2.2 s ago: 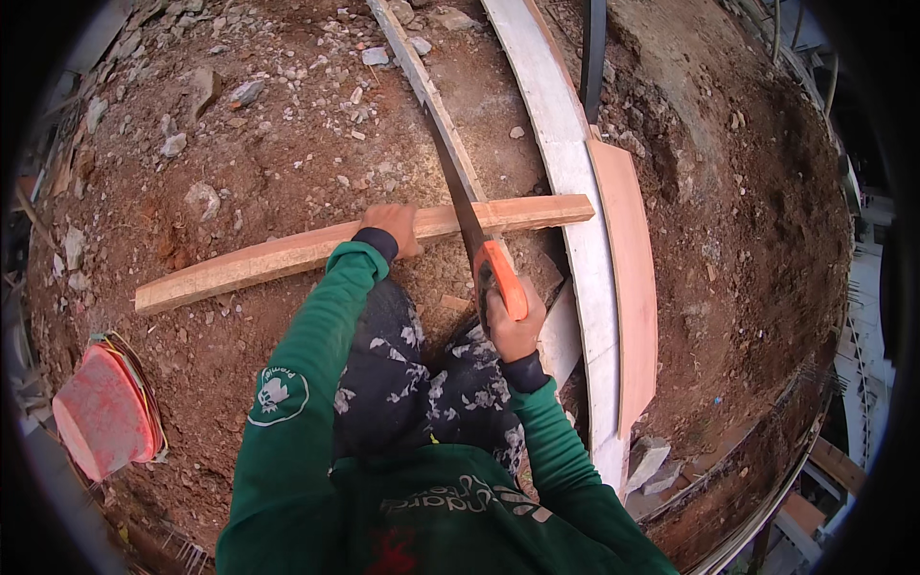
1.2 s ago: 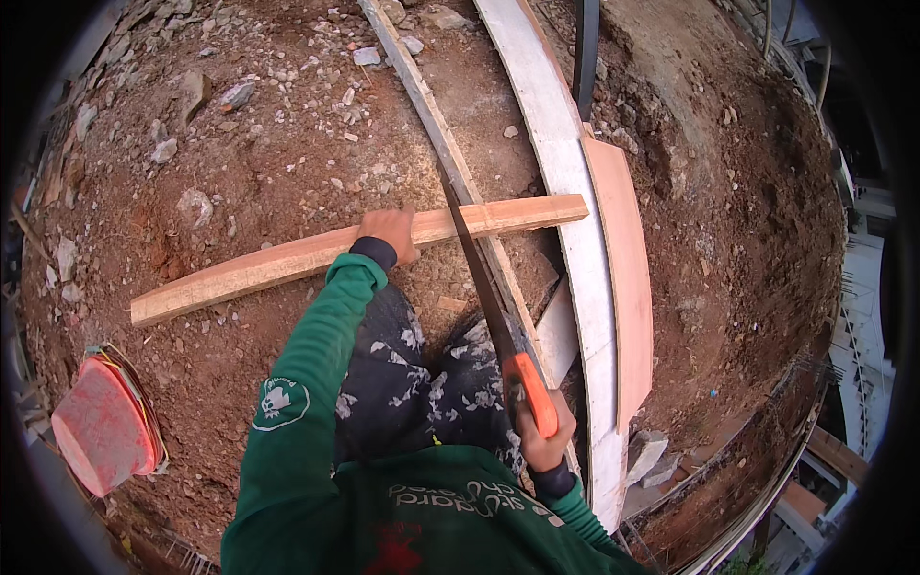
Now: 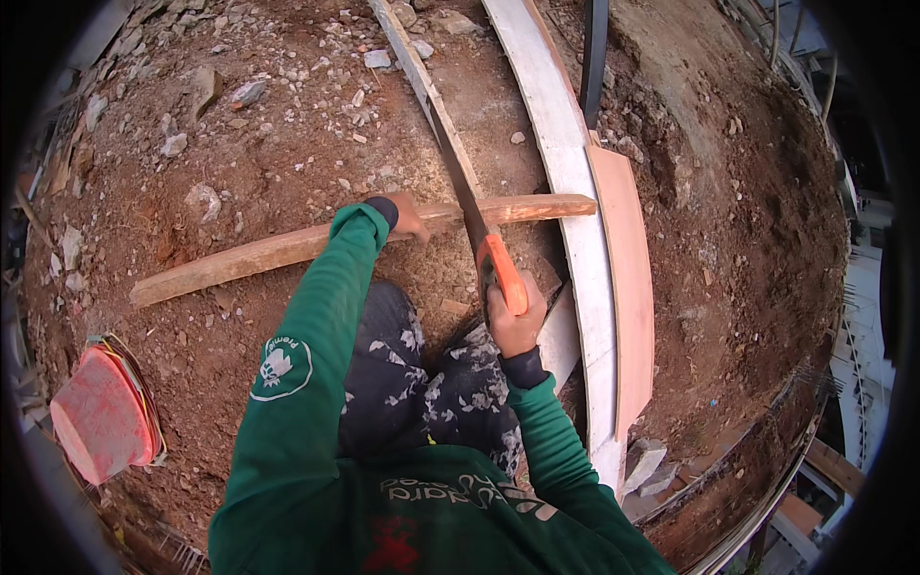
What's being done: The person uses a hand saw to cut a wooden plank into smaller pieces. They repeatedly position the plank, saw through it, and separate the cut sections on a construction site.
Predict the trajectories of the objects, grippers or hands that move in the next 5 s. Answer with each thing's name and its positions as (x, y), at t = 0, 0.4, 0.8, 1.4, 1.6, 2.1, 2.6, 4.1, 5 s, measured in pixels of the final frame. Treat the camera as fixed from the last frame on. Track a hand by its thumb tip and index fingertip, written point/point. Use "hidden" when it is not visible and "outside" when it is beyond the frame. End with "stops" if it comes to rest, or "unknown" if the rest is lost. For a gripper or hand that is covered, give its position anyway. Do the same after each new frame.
hand saw with orange handle: (474, 223) (475, 206) (483, 223) (478, 238) (520, 336) (479, 224) (480, 247) (517, 351) (517, 337)
left hand: (419, 241)/(401, 209) (427, 246)/(405, 214) (427, 241)/(406, 215) (423, 227)/(401, 207) (423, 242)/(401, 217) (415, 229)/(402, 218) (413, 231)/(400, 223) stops
right hand: (501, 302)/(506, 298) (497, 283)/(503, 279) (506, 304)/(511, 298) (505, 313)/(511, 305) (541, 409)/(544, 396) (501, 292)/(506, 286) (509, 312)/(514, 314) (536, 418)/(540, 406) (537, 391)/(539, 383)

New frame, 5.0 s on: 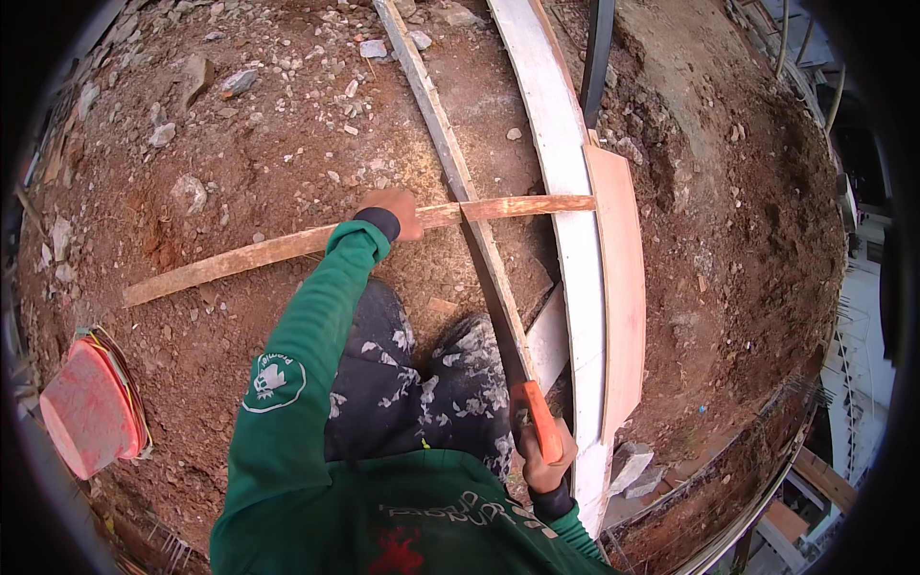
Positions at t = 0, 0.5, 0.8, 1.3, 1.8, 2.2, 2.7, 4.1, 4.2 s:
hand saw with orange handle: (507, 345) (506, 320) (502, 310) (511, 340) (507, 312) (503, 292) (513, 324) (474, 215) (478, 249)
long wooden plank: (331, 237) (353, 240) (357, 242) (359, 239) (353, 236) (354, 240) (346, 235) (346, 247) (342, 253)
left hand: (410, 233)/(395, 224) (415, 238)/(411, 218) (412, 230)/(412, 215) (413, 223)/(410, 211) (424, 237)/(411, 210) (414, 236)/(409, 213) (411, 231)/(400, 204) (409, 246)/(402, 217) (408, 245)/(399, 218)
right hand: (525, 401)/(527, 393) (529, 399)/(532, 393) (520, 383)/(523, 372) (527, 405)/(530, 395) (525, 391)/(529, 382) (523, 371)/(528, 363) (534, 397)/(536, 382) (500, 305)/(506, 303) (506, 329)/(511, 323)

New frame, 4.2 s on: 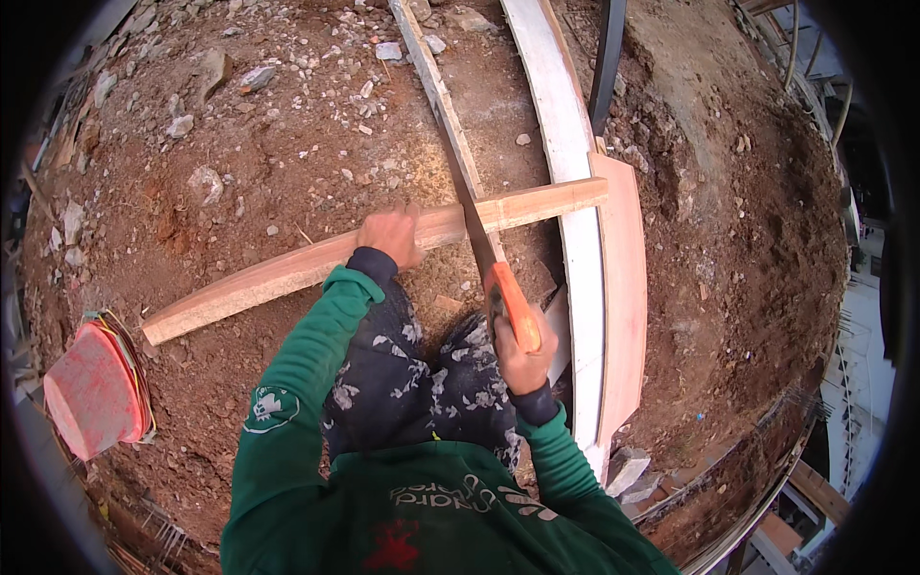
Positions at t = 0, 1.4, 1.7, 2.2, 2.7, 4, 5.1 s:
hand saw with orange handle: (482, 247) (503, 288) (515, 330) (496, 250) (487, 261) (573, 311) (573, 311)
long wooden plank: (349, 249) (359, 245) (344, 231) (355, 246) (324, 243) (289, 285) (414, 249)
short wooden block: hidden hidden hidden hidden hidden (489, 211) (587, 205)
left hand: (413, 243)/(405, 216) (431, 243)/(417, 215) (422, 227)/(404, 203) (429, 245)/(413, 218) (422, 238)/(404, 209) (445, 260)/(423, 201) (370, 278)/(368, 205)
right hand: (506, 324)/(512, 319) (523, 370)/(527, 360) (532, 403)/(536, 388) (523, 346)/(527, 341) (511, 338)/(516, 331) (483, 238)/(493, 181) (676, 128)/(688, 129)

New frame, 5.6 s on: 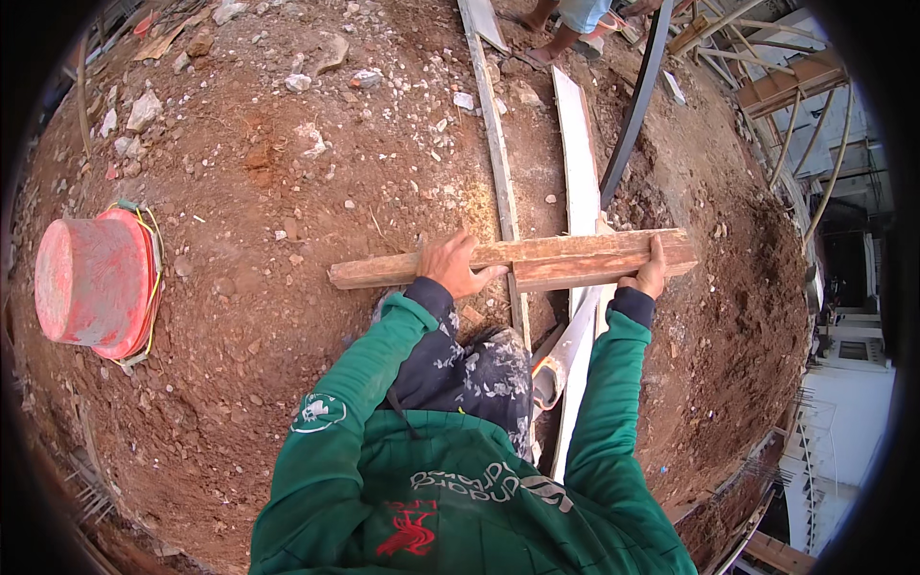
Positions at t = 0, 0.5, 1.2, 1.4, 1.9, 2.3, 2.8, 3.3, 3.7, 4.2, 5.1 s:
hand saw with orange handle: (569, 348) (569, 348) (569, 348) (569, 348) (569, 348) (569, 348) (569, 343) (562, 352) (640, 332) (530, 291) (522, 316)
long wooden plank: (496, 256) (481, 283) (456, 260) (443, 261) (423, 282) (420, 273) (495, 253) stops
short wooden block: (604, 267) (560, 312) (687, 239) (695, 138) (677, 91) (641, 74) hidden hidden hidden hidden hidden
left hand: (502, 271)/(472, 243) (465, 289)/(432, 275) (404, 272)/(385, 286) (397, 267)/(372, 281) (411, 286)/(375, 279) (421, 274)/(379, 272) (494, 248)/(455, 250) (494, 248)/(459, 244) (493, 246)/(460, 245) (495, 246)/(461, 242) (501, 243)/(469, 248)
right hand: (655, 236)/(647, 240) (600, 273)/(593, 276) (677, 229)/(706, 213) (685, 116)/(722, 119) (726, 71)/(726, 134) (666, 56)/(688, 72) (536, 378)/(554, 369) (521, 409)/(533, 401) (624, 383)/(632, 374) (538, 352)/(537, 357) (522, 373)/(524, 372)

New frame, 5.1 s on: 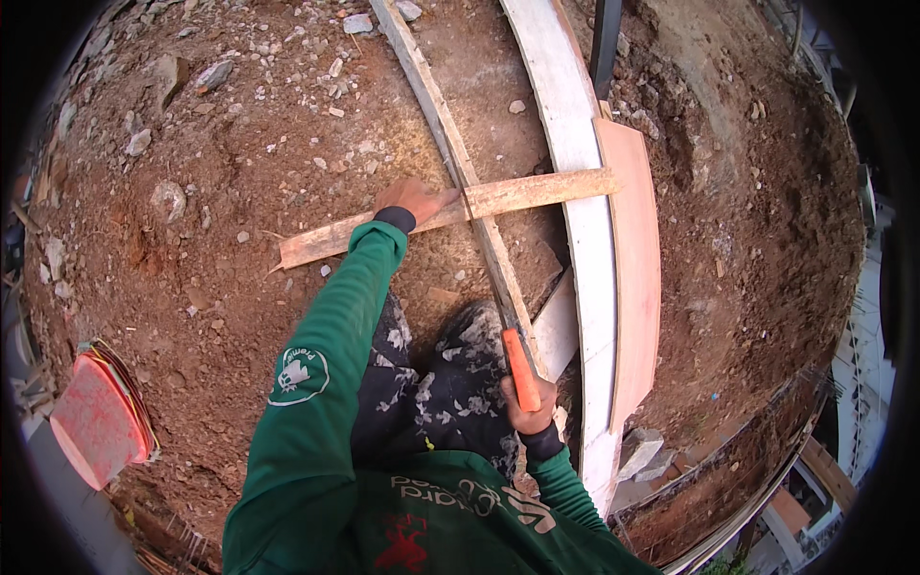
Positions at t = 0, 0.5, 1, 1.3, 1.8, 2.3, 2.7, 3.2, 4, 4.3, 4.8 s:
hand saw with orange handle: (497, 295) (500, 315) (493, 280) (500, 229) (499, 243) (505, 260) (501, 258) (492, 228) (488, 206) (491, 227) (484, 202)
long wooden plank: (448, 207) (453, 207) (449, 208) (461, 157) (451, 156) (454, 156) (457, 156) (456, 154) (455, 176) (462, 196) (456, 171)
left hand: (456, 192)/(415, 211) (457, 193)/(416, 214) (458, 189)/(419, 209) (466, 149)/(428, 163) (434, 126)/(421, 152) (436, 132)/(426, 152) (431, 129)/(421, 150) (435, 132)/(422, 151) (421, 194)/(423, 162) (429, 202)/(434, 181) (420, 186)/(420, 160)
right hand: (502, 381)/(508, 375) (511, 411)/(514, 405) (500, 371)/(505, 375) (508, 323)/(512, 322) (513, 345)/(515, 346) (518, 367)/(523, 345) (517, 353)/(516, 345) (507, 317)/(506, 317) (501, 288)/(501, 284) (493, 305)/(495, 309) (490, 279)/(493, 275)

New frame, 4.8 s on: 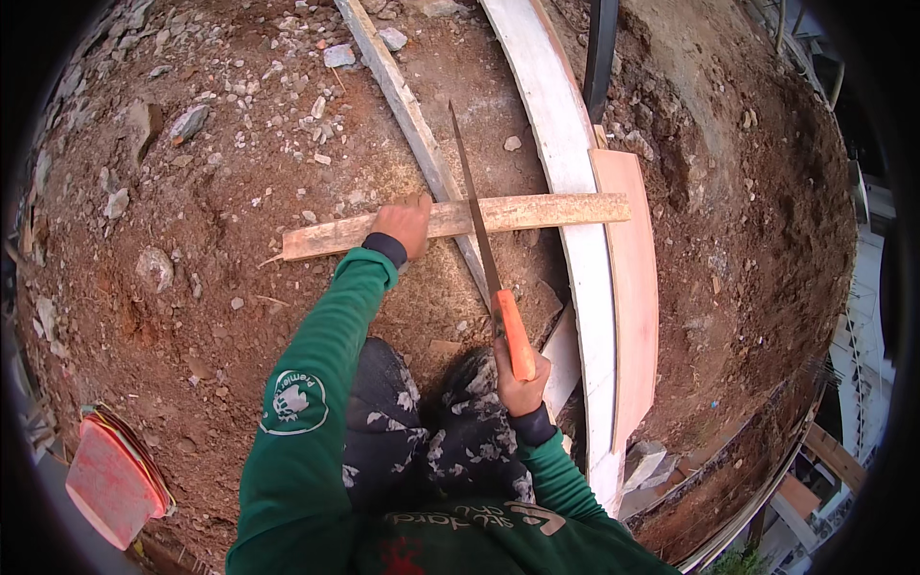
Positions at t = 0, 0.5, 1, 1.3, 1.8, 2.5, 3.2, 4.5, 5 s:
hand saw with orange handle: (487, 259) (511, 332) (498, 282) (508, 339) (502, 302) (501, 322) (489, 230) (491, 219) (488, 241)
right hand: (497, 341)/(499, 335) (516, 433)/(518, 425) (508, 368)/(508, 358) (513, 424)/(520, 398) (514, 394)/(515, 377) (511, 414)/(513, 386) (497, 311)/(498, 317) (498, 300)/(499, 309) (496, 330)/(498, 315)

